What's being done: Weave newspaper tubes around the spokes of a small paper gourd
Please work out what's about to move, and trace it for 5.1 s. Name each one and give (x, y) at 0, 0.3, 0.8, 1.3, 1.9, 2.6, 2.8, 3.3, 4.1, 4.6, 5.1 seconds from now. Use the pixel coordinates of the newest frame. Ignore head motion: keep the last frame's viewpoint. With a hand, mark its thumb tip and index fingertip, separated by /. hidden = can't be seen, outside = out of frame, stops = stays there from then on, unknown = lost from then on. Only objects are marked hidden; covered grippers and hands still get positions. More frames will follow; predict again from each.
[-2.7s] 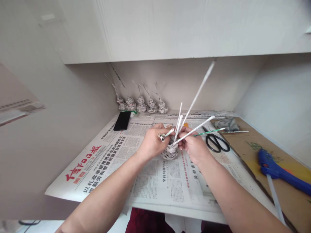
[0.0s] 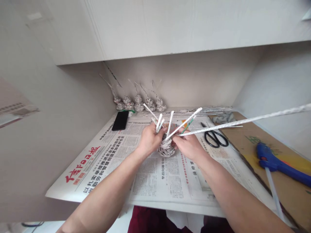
long rolled newspaper weaving tube: (243, 121) (242, 127) (211, 120) (202, 116) (210, 130) (224, 134) (224, 134) (224, 134) (223, 133) (221, 133) (206, 134)
left hand: (165, 128)/(165, 130) (168, 134)/(170, 133) (163, 132)/(165, 130) (162, 131)/(165, 130) (163, 133)/(169, 131) (164, 133)/(168, 132) (165, 133)/(168, 131) (167, 134)/(169, 127) (166, 133)/(167, 132) (165, 138)/(167, 133) (166, 136)/(167, 134)
right hand: (172, 137)/(170, 136) (171, 136)/(170, 136) (171, 128)/(173, 130) (169, 131)/(169, 128) (173, 135)/(170, 134) (172, 135)/(171, 133) (172, 134)/(173, 134) (172, 133)/(172, 135) (172, 134)/(170, 134) stops

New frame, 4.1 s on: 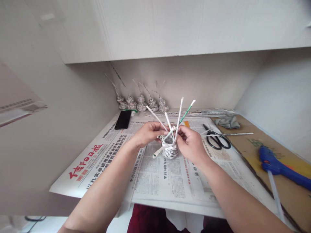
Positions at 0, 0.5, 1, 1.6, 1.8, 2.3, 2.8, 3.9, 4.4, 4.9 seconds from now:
long rolled newspaper weaving tube: (226, 135) (224, 134) (209, 136) (186, 105) (186, 107) (200, 112) (195, 124) (198, 112) (185, 118) (183, 119)
right hand: (175, 134)/(173, 134) (175, 136)/(171, 137) (175, 136)/(173, 136) (174, 136)/(168, 128) (174, 136)/(169, 129) (174, 136)/(169, 129) (175, 135)/(176, 140) (175, 135)/(174, 135) (176, 133)/(176, 134) (174, 132)/(177, 134)

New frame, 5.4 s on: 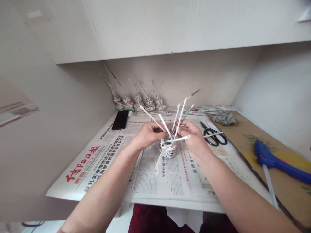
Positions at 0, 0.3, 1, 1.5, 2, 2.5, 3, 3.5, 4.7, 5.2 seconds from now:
small woven newspaper gourd with spokes: (169, 150) (168, 150) (168, 150) (168, 151) (169, 151) (169, 149) (167, 145) stops
long rolled newspaper weaving tube: (181, 104) (207, 111) (232, 183) (232, 188) (234, 191) (232, 190) (234, 152) (235, 149) (236, 134) (184, 103)
left hand: (170, 136)/(171, 132) (170, 136)/(173, 132) (173, 140)/(175, 140) (173, 140)/(174, 140) (175, 141)/(174, 139) (172, 133)/(170, 132) (163, 127)/(163, 128) (163, 128)/(163, 129) (167, 130)/(166, 126) (168, 131)/(166, 126)
right hand: (175, 127)/(177, 124) (174, 127)/(176, 125) (172, 128)/(176, 129) (172, 129)/(175, 131) (173, 129)/(174, 131) (171, 130)/(174, 136) (172, 132)/(169, 130) (173, 129)/(172, 132) (174, 124)/(179, 139) (171, 132)/(171, 129)

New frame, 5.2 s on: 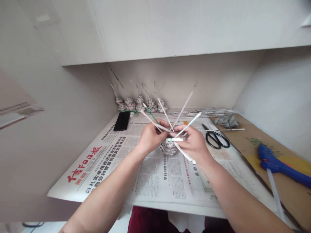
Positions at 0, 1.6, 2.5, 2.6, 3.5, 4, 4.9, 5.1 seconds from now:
long rolled newspaper weaving tube: (186, 105) hidden (242, 110) (243, 112) (246, 104) (231, 119) (216, 112) (221, 109)
left hand: (170, 133)/(168, 127) (172, 134)/(172, 133) (173, 129)/(171, 129) (173, 129)/(171, 130) (171, 128)/(168, 129) (168, 132)/(168, 133) stops

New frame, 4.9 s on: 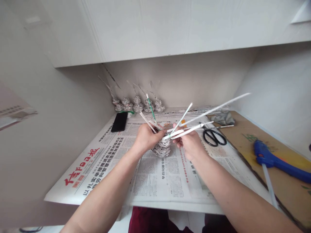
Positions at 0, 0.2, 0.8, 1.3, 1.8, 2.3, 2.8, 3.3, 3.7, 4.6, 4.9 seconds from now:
long rolled newspaper weaving tube: (211, 111) (216, 107) (208, 108) (202, 120) hidden hidden hidden hidden hidden hidden hidden
left hand: (165, 131)/(165, 132) (165, 131)/(165, 132) (164, 130)/(164, 132) (165, 132)/(165, 132) (167, 137)/(169, 135) (168, 137)/(169, 132) (167, 137)/(169, 132) (167, 133)/(168, 129) (168, 130)/(168, 129) (168, 136)/(169, 134) (169, 137)/(169, 134)
right hand: (173, 124)/(174, 132) (173, 125)/(175, 132) (171, 127)/(173, 132) (170, 134)/(171, 133) (171, 129)/(174, 132) stops

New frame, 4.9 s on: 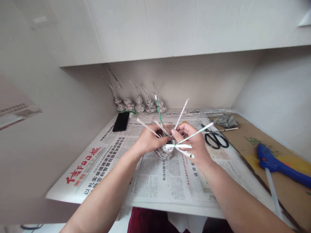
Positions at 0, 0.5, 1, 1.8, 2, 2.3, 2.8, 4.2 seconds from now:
long rolled newspaper weaving tube: hidden hidden hidden (221, 141) (219, 145) (217, 132) (214, 122) (216, 92)
right hand: (172, 131)/(174, 133) (172, 131)/(173, 133) (173, 132)/(175, 135) (174, 132)/(176, 135) (173, 135)/(174, 136) (174, 133)/(174, 134) (172, 133)/(172, 131) (171, 137)/(170, 132)

